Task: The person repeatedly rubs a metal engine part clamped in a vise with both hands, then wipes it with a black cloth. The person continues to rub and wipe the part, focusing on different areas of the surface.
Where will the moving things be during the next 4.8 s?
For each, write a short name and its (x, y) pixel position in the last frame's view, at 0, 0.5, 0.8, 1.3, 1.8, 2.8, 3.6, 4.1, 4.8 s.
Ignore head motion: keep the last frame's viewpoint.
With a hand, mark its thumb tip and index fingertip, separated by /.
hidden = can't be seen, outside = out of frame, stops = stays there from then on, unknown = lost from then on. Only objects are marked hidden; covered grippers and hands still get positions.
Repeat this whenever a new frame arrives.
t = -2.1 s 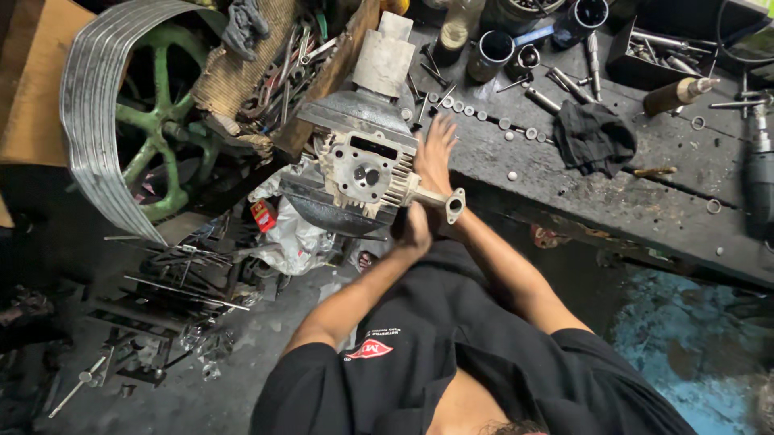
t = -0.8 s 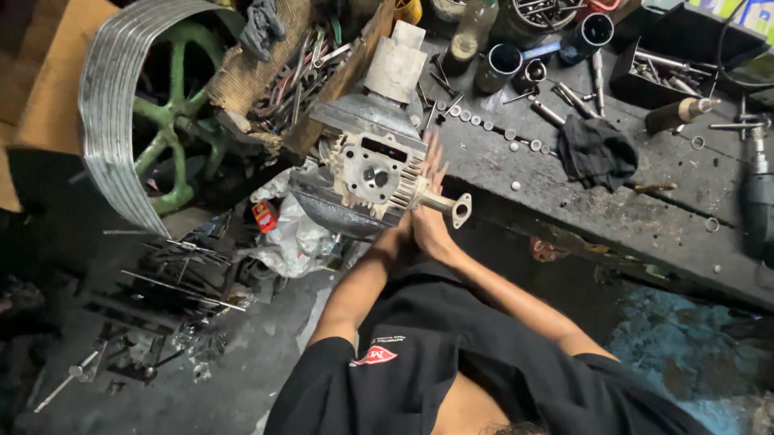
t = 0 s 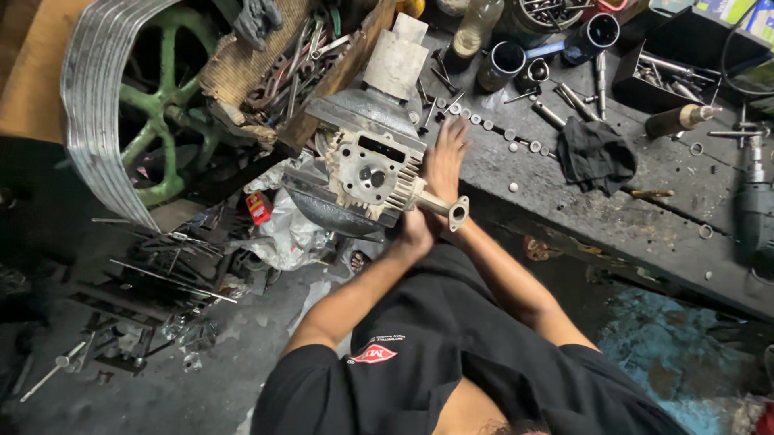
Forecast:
left hand: (414, 187)/(435, 171) (416, 184)/(429, 164) (411, 171)/(428, 152) (414, 169)/(433, 150) (423, 162)/(451, 149) (420, 168)/(446, 153) (429, 232)/(437, 227) (360, 156)/(374, 147) (379, 114)/(382, 107)
right hand: (428, 159)/(445, 131) (423, 160)/(444, 131) (417, 175)/(439, 148) (419, 178)/(435, 144) (424, 179)/(437, 148) (420, 177)/(445, 148) (437, 157)/(445, 138) (401, 215)/(408, 186) (394, 219)/(403, 217)

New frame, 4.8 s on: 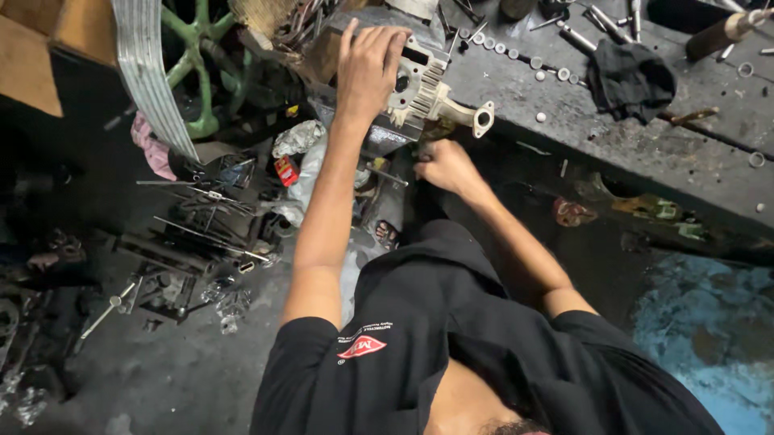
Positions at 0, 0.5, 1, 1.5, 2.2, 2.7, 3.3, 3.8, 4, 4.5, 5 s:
black cloth: (631, 80) (631, 80) (631, 80) (631, 80) (631, 80) (631, 80) (652, 60) (563, 70) (522, 89) (547, 108) (592, 100)
steel engine valve: (402, 85) (402, 85) (402, 85) hidden hidden (146, 100) (305, 147) (443, 119) (454, 119) (435, 121) (438, 126)
thin black rubber tube: (424, 153) (429, 143) (486, 166) (521, 56) stops
left hand: (402, 37)/(404, 34) (401, 39)/(403, 38) (402, 41)/(403, 44) (404, 59)/(400, 54) (368, 115)/(377, 86) (169, 115)/(156, 90) (291, 168)/(294, 139) (413, 145)/(422, 111) (428, 151)/(437, 115) (409, 154)/(417, 116) (413, 159)/(422, 124)
right hand: (418, 167)/(428, 165) (424, 171)/(435, 166) (478, 176)/(479, 174) (474, 108)/(455, 105) (434, 125)/(413, 120) (484, 108)/(482, 97) (706, 75)/(704, 79) (563, 110)/(560, 91) (530, 102)/(561, 77) (580, 103)/(582, 104) (584, 129)/(583, 105)

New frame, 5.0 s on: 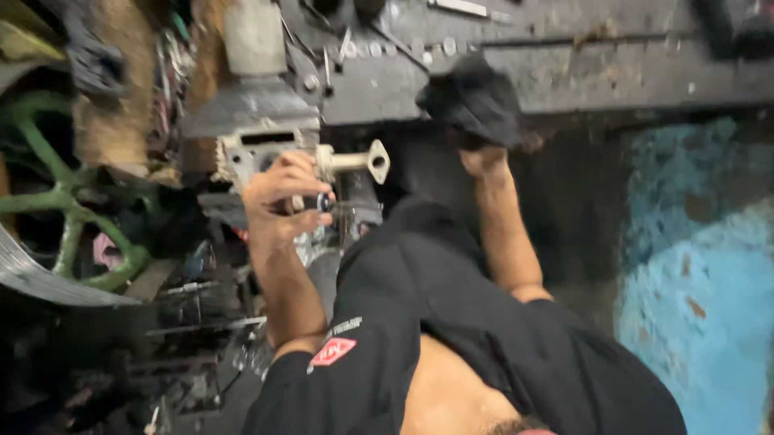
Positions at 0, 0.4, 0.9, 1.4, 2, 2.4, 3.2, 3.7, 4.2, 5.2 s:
black cloth: (472, 101) (429, 155) (397, 226) (422, 240) (539, 128) (554, 167) (606, 146) (621, 174) (603, 106) (557, 126)
steel engine valve: (333, 203) (403, 176) (424, 166) (438, 186) (469, 186) (546, 159) (582, 155) (571, 148) (568, 184) (520, 97)
left hand: (333, 224)/(324, 191) (396, 198)/(380, 173) (406, 200)/(385, 182) (420, 214)/(397, 211) (474, 205)/(456, 196) (549, 183)/(530, 170) (591, 171)/(575, 172) (575, 179)/(559, 182) (575, 212)/(558, 200) (516, 218)/(504, 205)
right hand: (487, 109)/(478, 81) (427, 154)/(419, 142) (407, 196)/(389, 172) (429, 218)/(421, 192) (566, 104)/(540, 95) (544, 174)/(531, 146) (595, 121)/(572, 104) (568, 178)/(549, 156) (544, 139)/(524, 127) (572, 48)/(545, 42)

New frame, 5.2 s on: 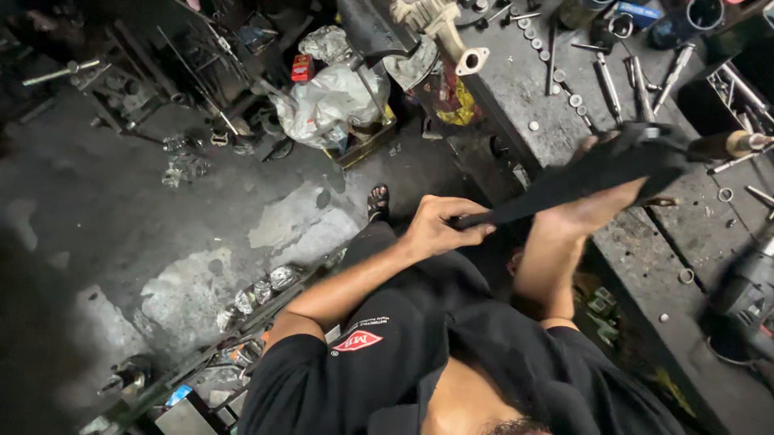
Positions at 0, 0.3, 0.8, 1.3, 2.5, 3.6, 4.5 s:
black cloth: (599, 167) (585, 157) (560, 156) (501, 129) (469, 132) (454, 76) (509, 145)
steel engine valve: (589, 152) (600, 125) (583, 124) hidden (461, 159) (447, 117) (514, 185)
left hand: (484, 232)/(488, 215) (463, 200)/(467, 166) (468, 232)/(470, 210) (449, 178)/(442, 172) (463, 192)/(452, 194) (455, 174)/(449, 168) (511, 239)/(509, 242)
right hand: (650, 165)/(641, 140) (610, 143)/(601, 122) (586, 145)/(586, 130) (466, 151)/(453, 154) (475, 169)/(480, 161) (494, 112)/(465, 109) (540, 178)/(519, 169)

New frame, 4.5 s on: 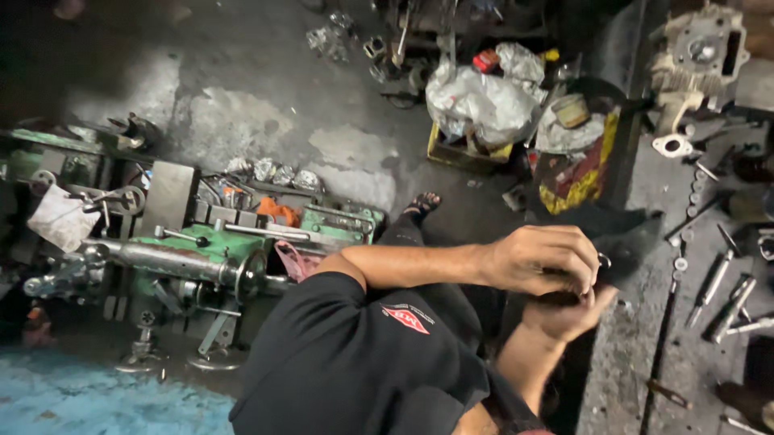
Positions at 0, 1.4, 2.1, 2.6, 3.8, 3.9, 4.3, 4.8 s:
black cloth: (611, 239) (599, 146) (581, 177) (588, 131) (677, 175) (686, 240) (698, 260) (638, 210)
steel engine valve: (601, 262) hidden hidden hidden outside (758, 160) (719, 66) hidden
left hand: (578, 288)/(582, 285) (587, 114)/(597, 97) (607, 91)/(636, 46) (602, 138)/(622, 134) (724, 204)/(771, 215) (741, 135)/outside (712, 79)/(728, 72) (731, 114)/outside
right hand: (609, 285)/(599, 263) (600, 173)/(604, 172) (596, 200)/(621, 192) (571, 181)/(582, 184) (715, 238)/(702, 242) (700, 259)/(698, 261) (679, 297)/(718, 292) (651, 241)/(653, 232)

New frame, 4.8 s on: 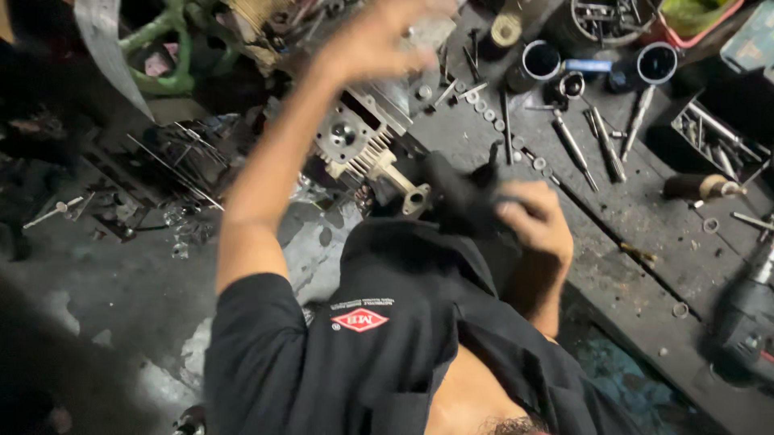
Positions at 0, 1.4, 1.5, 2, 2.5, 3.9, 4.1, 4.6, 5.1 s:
black cloth: (466, 196) (401, 128) (437, 128) (377, 128) (378, 127) (405, 133) (384, 121) (393, 233) (402, 239)
left hand: (428, 66)/(445, 18) (319, 115)/(321, 113) (312, 118)/(308, 112) (324, 115)/(316, 112) (321, 112)/(315, 108) (328, 114)/(322, 114) (326, 114)/(321, 112) (370, 268)/(365, 219) (367, 225)/(364, 214)
right hand: (498, 209)/(492, 198) (419, 141)/(396, 129) (440, 124)/(423, 108) (406, 145)/(386, 133) (410, 161)/(376, 125) (420, 130)/(381, 122) (414, 142)/(386, 118) (425, 233)/(429, 216) (450, 256)/(451, 237)

